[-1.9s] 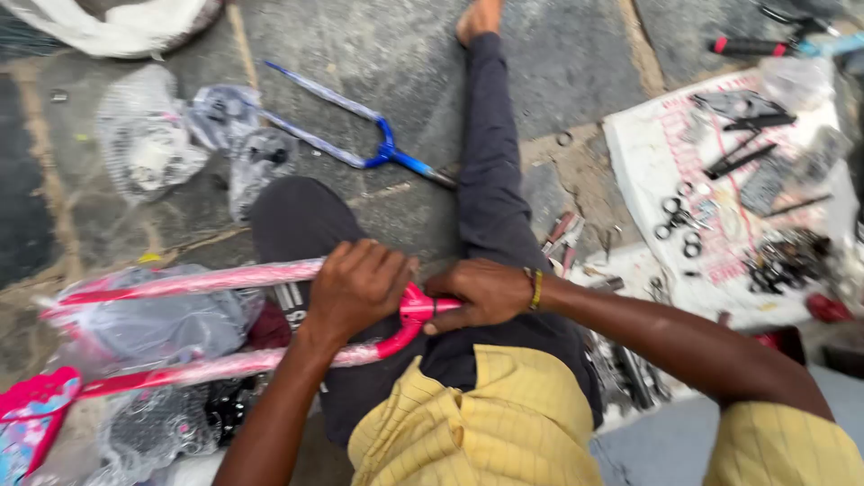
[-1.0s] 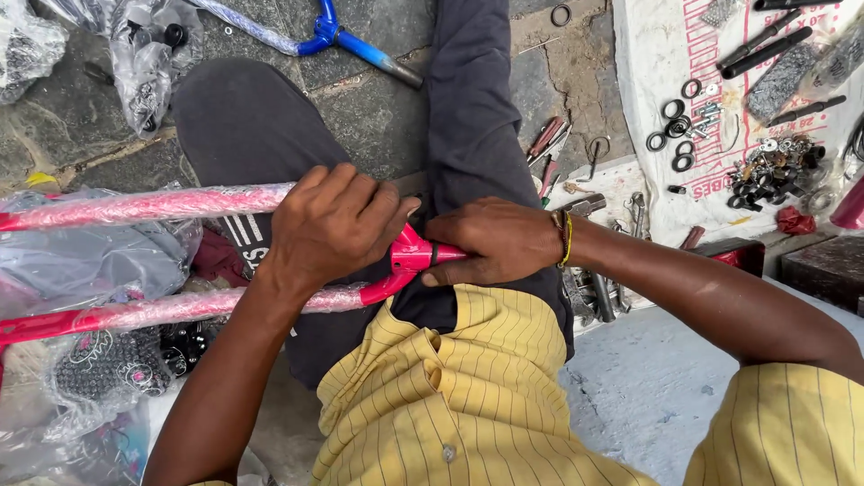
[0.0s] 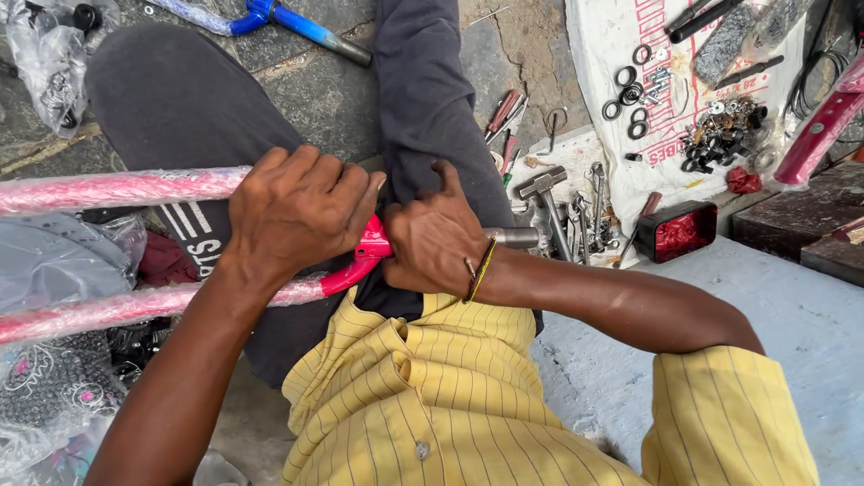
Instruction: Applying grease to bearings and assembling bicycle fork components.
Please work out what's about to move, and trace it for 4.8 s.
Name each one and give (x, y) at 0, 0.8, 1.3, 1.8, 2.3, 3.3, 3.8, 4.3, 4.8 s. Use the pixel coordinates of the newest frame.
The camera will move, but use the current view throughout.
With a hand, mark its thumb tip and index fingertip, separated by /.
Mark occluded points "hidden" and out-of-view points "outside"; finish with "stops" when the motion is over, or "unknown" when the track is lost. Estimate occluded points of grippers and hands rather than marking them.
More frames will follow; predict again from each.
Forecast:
pink bicycle fork: (369, 243) (301, 240) (292, 215) (293, 202) (287, 203) (213, 216) (153, 329) (228, 318) (336, 308)
large open-ended wrench: hidden hidden (474, 187) (444, 187) (437, 174) (679, 32) (539, 36) (538, 26) (620, 134)
thin black bearing ring: hidden (319, 234) (308, 204) (307, 187) (302, 183) hidden hidden hidden hidden
black bearing ring: outside outside outside outside outside outside outside (518, 6) (559, 139)
left hand: (377, 175)/(341, 193) (316, 277)/(288, 227) (285, 207)/(275, 195) (290, 190)/(277, 188) (283, 190)/(272, 190) (213, 223)/(188, 203) (157, 278)/(160, 273) (203, 323)/(198, 307) (353, 321)/(311, 299)
right hand: (402, 260)/(411, 236) (512, 202)/(520, 198) (480, 213)/(493, 198) (442, 213)/(445, 195) (438, 199)/(443, 180) outside (526, 37)/(534, 25) (521, 5)/(524, 8) (582, 136)/(556, 149)

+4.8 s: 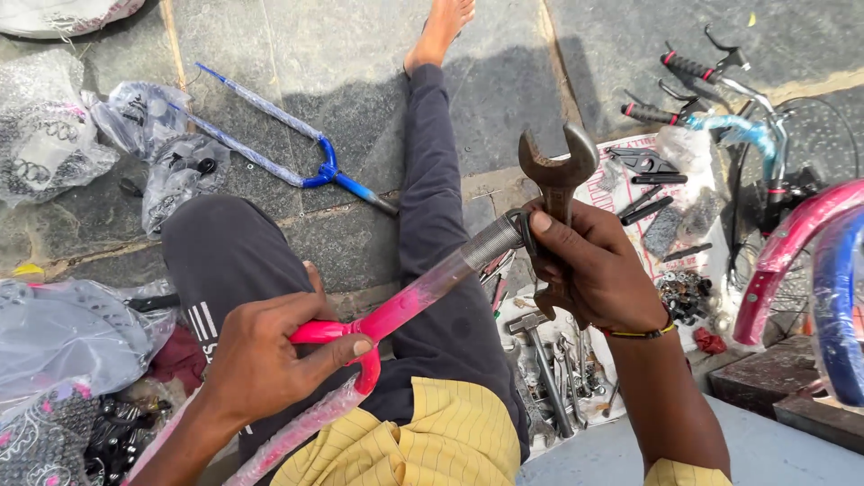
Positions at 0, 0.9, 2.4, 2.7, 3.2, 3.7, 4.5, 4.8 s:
pink bicycle fork: (351, 337) (353, 350) (359, 349) (359, 345) (212, 367) (134, 47) (370, 176) (367, 168)
large open-ended wrench: (558, 216) (602, 233) (597, 255) (566, 234) (360, 313) (457, 273) (441, 195) (492, 146)
black bearing ring: (522, 227) (461, 323) (389, 319) (380, 322) (105, 454) (249, 256) (323, 155) (322, 154)
left hand: (365, 347)/(330, 330) (365, 366)/(337, 341) (371, 361)/(337, 340) (371, 362)/(337, 338) (210, 415)/(205, 337) (137, 0)/(107, 5) (398, 174)/(366, 136) (392, 165)/(371, 130)
right hand: (537, 214)/(521, 227) (577, 233)/(551, 227) (540, 277)/(539, 209) (515, 291)/(506, 241) (357, 333)/(332, 284) (453, 266)/(437, 246) (436, 228)/(432, 200) (463, 196)/(473, 168)

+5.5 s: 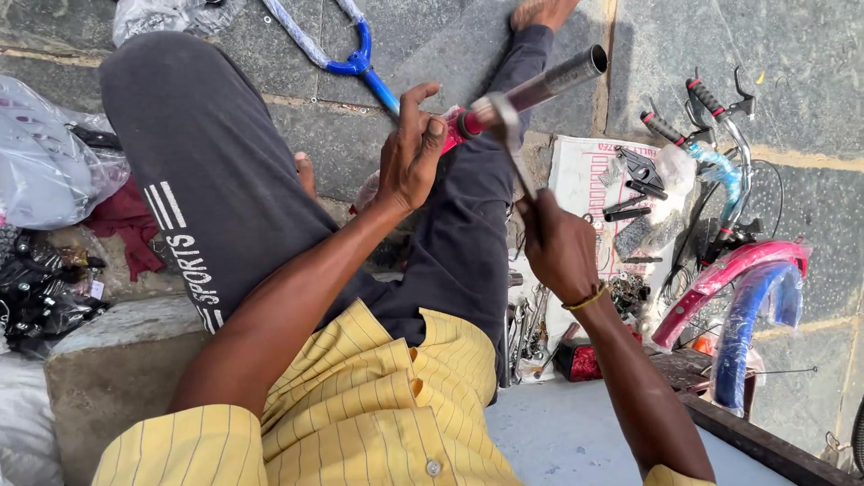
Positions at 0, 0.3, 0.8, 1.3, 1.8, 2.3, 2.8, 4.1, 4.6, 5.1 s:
pink bicycle fork: (450, 130) (447, 125) (451, 136) (443, 137) (453, 147) (607, 127) (737, 203) (733, 226) (705, 202) (310, 123)
large open-ended wrench: (524, 175) (502, 244) (527, 182) (556, 186) hidden hidden hidden hidden hidden hidden
black bearing ring: (463, 124) (462, 117) (465, 125) (457, 130) (465, 138) (624, 113) (739, 187) (707, 216) outside (564, 290)
left hand: (435, 121)/(431, 83) (467, 136)/(461, 88) (472, 140)/(463, 103) (437, 132)/(424, 82) (471, 159)/(470, 115) (577, 140)/(590, 106) (679, 205)/(703, 176) (662, 227)/(690, 200) (630, 203)/(664, 178) (261, 135)/(289, 103)
right hand: (522, 224)/(535, 231) (508, 273)/(498, 264) (517, 212)/(509, 200) (536, 209)/(540, 214) (506, 315)/(502, 321) (645, 184)/(645, 149) (750, 220)/(749, 168) (695, 244)/(712, 204) outside (554, 289)/(567, 283)

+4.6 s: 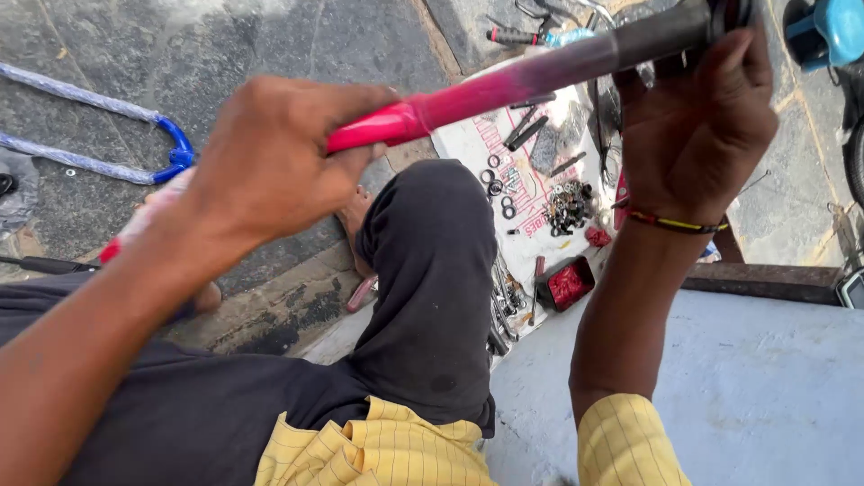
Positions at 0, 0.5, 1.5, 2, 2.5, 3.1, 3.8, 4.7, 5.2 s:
pink bicycle fork: (391, 124) (106, 230) (246, 143) (226, 157) (224, 142) stops
blue bicycle fork: (181, 159) (181, 159) (181, 159) (172, 225) (190, 189) stops
rectangular tub of red grease: (566, 283) (566, 283) (566, 283) (566, 283) (539, 293) (497, 252) (372, 177) (380, 200) (376, 204)
black bearing ring: (729, 16) (497, 201) hidden hidden hidden hidden hidden hidden hidden
left hand: (379, 145)/(392, 100) (90, 258)/(94, 214) (108, 159)/(104, 140) (153, 269)/(128, 276) (142, 284)/(125, 283) (202, 266)/(199, 255) (308, 259)/(307, 258) (338, 219)/(339, 223) (340, 227)/(338, 227)
right hand: (749, 49)/outside (487, 205)/(497, 192) (287, 194)/(310, 193) (267, 204)/(276, 190) (498, 312)/(523, 313) (463, 278)/(508, 283) (401, 240)/(411, 214) (412, 225)/(413, 196) (397, 232)/(398, 192)

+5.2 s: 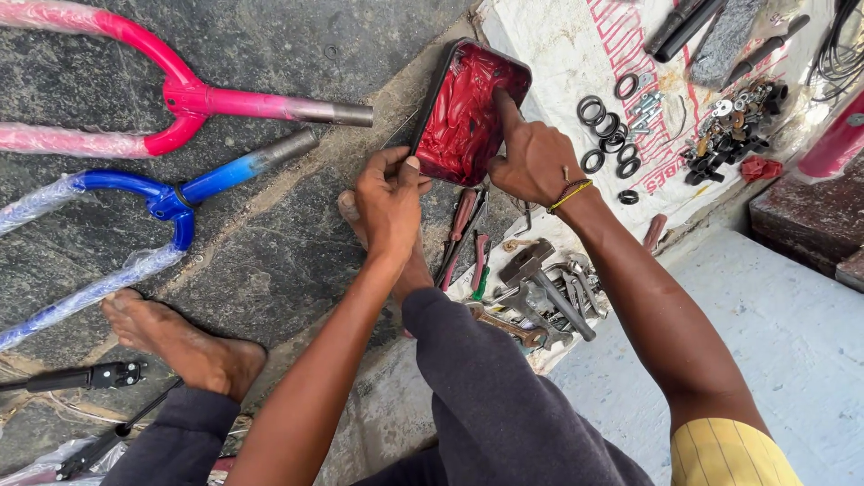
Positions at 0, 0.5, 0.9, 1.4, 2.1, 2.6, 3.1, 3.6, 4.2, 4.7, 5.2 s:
rectangular tub of red grease: (470, 112) (472, 108) (466, 107) (475, 106) (474, 108) (472, 104) (482, 95) (477, 96) (480, 102) (480, 107) (485, 96)
left hand: (414, 158)/(411, 149) (420, 164)/(418, 153) (414, 160)/(410, 152) (421, 160)/(416, 152) (421, 160)/(417, 153) (418, 153)/(413, 147) (427, 143)/(420, 138) (416, 138)/(410, 133) (427, 136)/(420, 131) (423, 140)/(416, 131) (430, 134)/(423, 127)
right hand: (502, 162)/(508, 82) (488, 226)/(488, 158) (492, 226)/(482, 161) (466, 232)/(477, 159) (484, 232)/(488, 169) (501, 218)/(485, 162) (475, 213)/(496, 139) (489, 230)/(500, 166) (513, 203)/(502, 145) (544, 149)/(525, 81) (475, 226)/(496, 150)

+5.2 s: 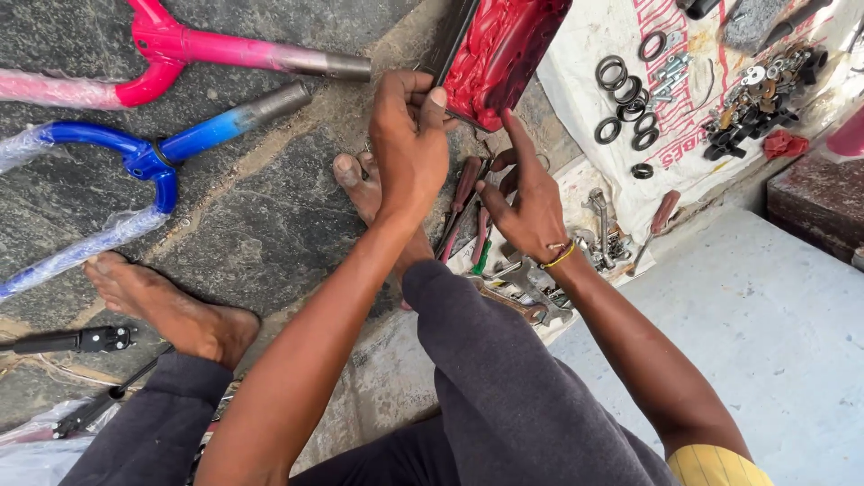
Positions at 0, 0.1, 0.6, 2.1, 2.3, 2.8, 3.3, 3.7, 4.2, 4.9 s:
bunch of black bearing rings: (628, 99) (628, 99) (628, 99) (664, 58) (682, 117) (670, 129) (676, 98) (685, 105) (508, 164) (455, 193)
left hand: (438, 90)/(431, 82) (438, 93)/(430, 85) (430, 94)/(422, 88) (405, 146)/(406, 147) (403, 143)/(404, 143) (421, 149)/(421, 147) (415, 151)/(415, 148) (439, 152)/(440, 152) (478, 129)/(495, 141) (448, 143)/(442, 149)
right hand: (481, 195)/(508, 112) (486, 183)/(505, 103) (474, 196)/(479, 119) (641, 70)/(705, 20) (655, 121)/(729, 88) (645, 139)/(713, 113) (648, 109)/(713, 75) (650, 115)/(714, 83) (495, 212)/(548, 156) (643, 127)/(708, 101)

